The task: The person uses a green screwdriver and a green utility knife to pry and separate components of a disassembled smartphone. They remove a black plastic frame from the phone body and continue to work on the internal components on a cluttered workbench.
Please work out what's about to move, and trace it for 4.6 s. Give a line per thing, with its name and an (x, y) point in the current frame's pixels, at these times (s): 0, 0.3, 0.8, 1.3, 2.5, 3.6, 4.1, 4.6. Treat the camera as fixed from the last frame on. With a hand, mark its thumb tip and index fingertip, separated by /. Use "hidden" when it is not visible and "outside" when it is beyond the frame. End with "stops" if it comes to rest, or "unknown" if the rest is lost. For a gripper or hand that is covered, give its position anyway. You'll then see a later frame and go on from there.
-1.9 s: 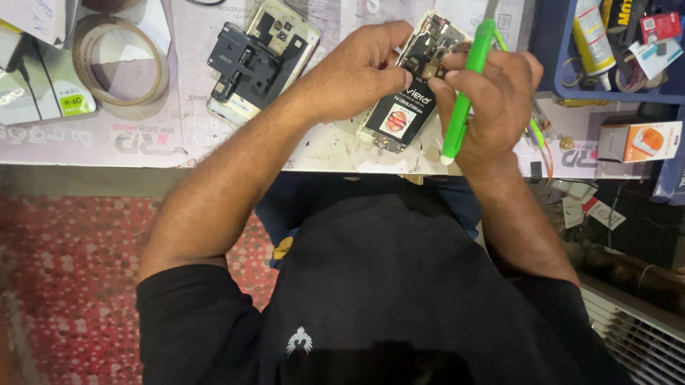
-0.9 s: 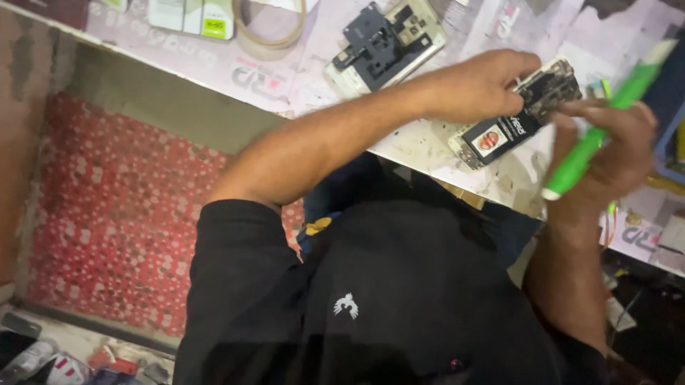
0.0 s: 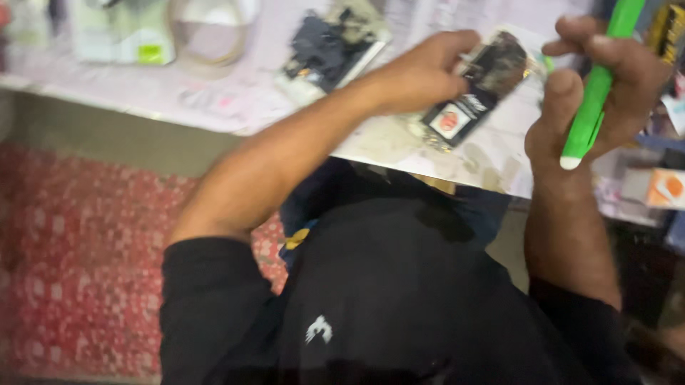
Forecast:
opened smartphone with exposed circuit board and battery: (476, 89) (476, 111) (474, 118) (471, 117) (470, 109) (471, 110) (469, 109) (465, 109)
green utility knife: (601, 75) (570, 164) (567, 162) (563, 179) (541, 180) (550, 185) (551, 180) (550, 178)
left hand: (462, 88)/(487, 53) (447, 120)/(494, 91) (443, 126)/(485, 101) (450, 117)/(476, 103) (449, 108)/(470, 100) (448, 110)/(464, 105) (448, 108)/(469, 100) (445, 108)/(471, 97)
right hand: (555, 77)/(596, 42) (543, 168)/(586, 149) (551, 157)/(586, 143) (550, 167)/(578, 155) (519, 163)/(535, 150) (526, 171)/(538, 159) (527, 163)/(543, 154) (530, 161)/(547, 150)

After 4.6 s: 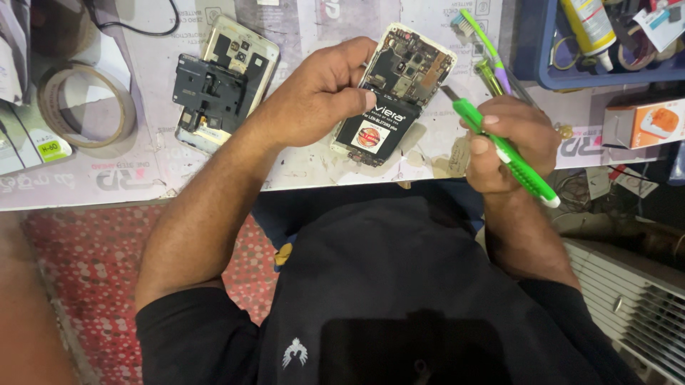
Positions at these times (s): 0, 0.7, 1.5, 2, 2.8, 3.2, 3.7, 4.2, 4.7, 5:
opened smartphone with exposed circuit board and battery: (393, 95) (393, 97) (403, 116) (410, 123) (409, 116) (409, 109) (407, 111) (406, 113) (398, 114) (398, 117)
green utility knife: (503, 150) (509, 146) (569, 135) (570, 125) (580, 33) (518, 19) (498, 20) (494, 22) (577, 15) (605, 69)
left hand: (371, 101)/(395, 80) (370, 101)/(392, 85) (378, 128)/(402, 104) (384, 133)/(410, 111) (387, 126)/(410, 94) (382, 120)/(408, 44) (382, 122)/(415, 37) (386, 124)/(418, 38) (380, 122)/(414, 36) (381, 128)/(418, 30)
right hand: (478, 135)/(494, 118) (487, 133)/(510, 115) (507, 125)/(534, 97) (500, 114)/(523, 85) (512, 56)/(511, 38) (518, 21)/(501, 26) (510, 10)/(492, 24) (507, 12)/(494, 29) (562, 14)/(549, 5) (567, 61)/(580, 26)

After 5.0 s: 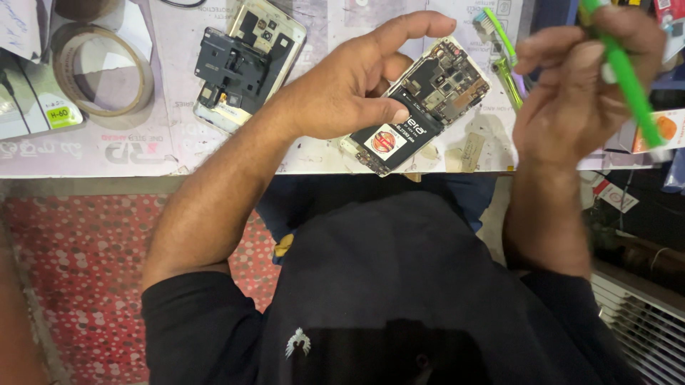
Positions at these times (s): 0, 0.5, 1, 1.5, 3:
green utility knife: (621, 66) (536, 110) (538, 132) (533, 130) (539, 105)
left hand: (400, 117)/(444, 22) (399, 113)/(438, 18) (398, 119)/(440, 52) (399, 120)/(435, 70) (403, 109)/(439, 68)
right hand: (585, 58)/(598, 25) (479, 102)/(527, 72) (471, 128)/(527, 96) (467, 120)/(521, 91) (479, 96)/(530, 67)

